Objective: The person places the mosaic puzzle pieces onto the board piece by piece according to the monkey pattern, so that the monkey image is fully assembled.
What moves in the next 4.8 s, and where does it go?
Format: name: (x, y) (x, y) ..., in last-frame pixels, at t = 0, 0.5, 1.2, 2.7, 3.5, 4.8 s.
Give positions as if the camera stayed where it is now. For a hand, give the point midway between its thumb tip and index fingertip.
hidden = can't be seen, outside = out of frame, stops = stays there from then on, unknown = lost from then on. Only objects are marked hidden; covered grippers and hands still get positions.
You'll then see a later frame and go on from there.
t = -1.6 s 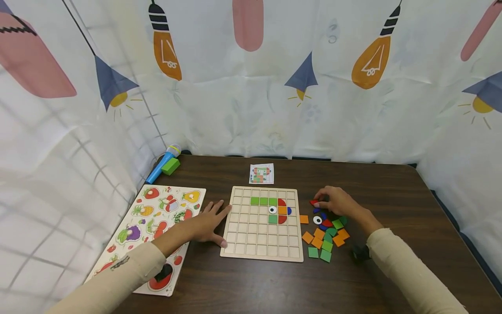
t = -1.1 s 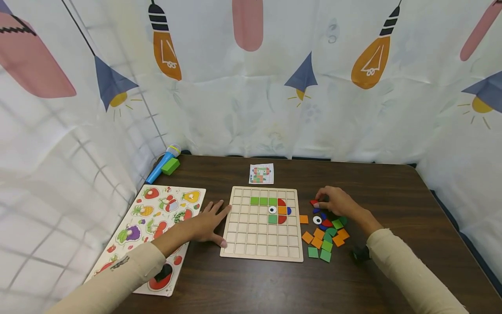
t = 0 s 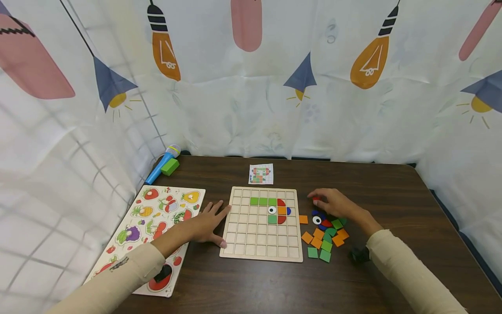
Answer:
red quarter-circle tile: (315, 201) (307, 199) (284, 201) (246, 200) stops
right hand: (305, 202) (296, 204) (273, 206) (237, 203) (238, 202) (288, 210)

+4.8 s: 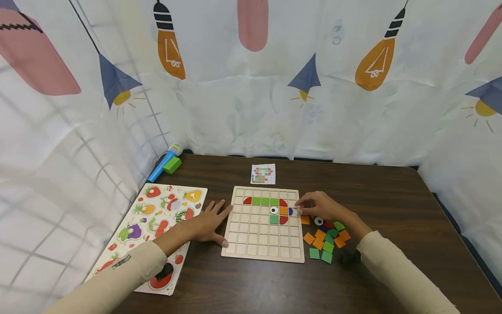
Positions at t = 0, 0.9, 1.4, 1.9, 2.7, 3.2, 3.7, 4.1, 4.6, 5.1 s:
orange square tile: (305, 220) (305, 220) (307, 220) (304, 214) (284, 210) (265, 211) (252, 209) (247, 209) stops
right hand: (290, 211) (297, 222) (297, 223) (293, 218) (274, 213) (256, 213) (244, 212) (238, 212) stops

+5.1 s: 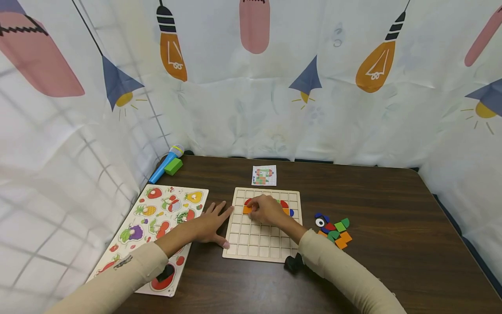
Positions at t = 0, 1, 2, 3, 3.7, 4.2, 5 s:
blue half-circle tile: (325, 218) (325, 218) (325, 218) (325, 217) (328, 217) (304, 206) (247, 206)
right hand: (240, 213) (248, 210) (319, 218) (319, 219) (320, 219) (294, 208) (237, 207)

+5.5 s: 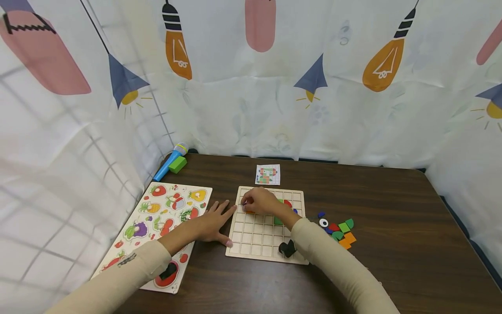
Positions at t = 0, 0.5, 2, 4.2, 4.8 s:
red quarter-circle tile: (334, 227) (334, 227) (334, 227) (334, 222) (327, 216)
right hand: (234, 208) (234, 211) (286, 207) (328, 225) (316, 221)

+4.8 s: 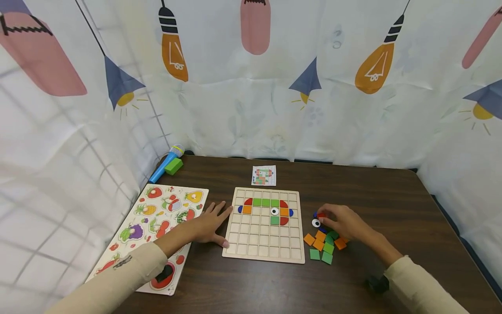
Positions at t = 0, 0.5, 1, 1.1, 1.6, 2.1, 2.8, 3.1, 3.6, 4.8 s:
red quarter-circle tile: (322, 215) (284, 219) (258, 218) (253, 219) (248, 218) stops
right hand: (311, 221) (275, 224) (247, 224) (244, 223) (239, 223) (240, 221) (254, 216) (273, 212) (314, 217) (333, 227)

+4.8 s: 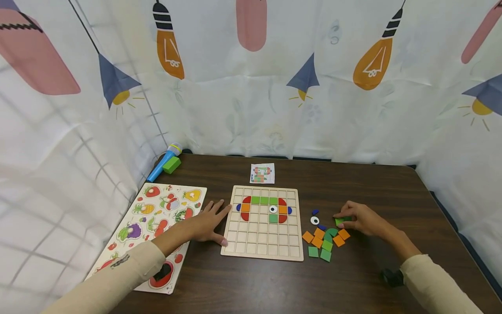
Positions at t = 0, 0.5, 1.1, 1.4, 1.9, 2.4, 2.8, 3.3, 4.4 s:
light green square tile: (340, 222) (341, 222) (313, 214) (289, 215) (263, 217) (255, 216) stops
right hand: (331, 224) (332, 225) (302, 218) (279, 220) (255, 221) (247, 219) (245, 221) (250, 215) (308, 223)

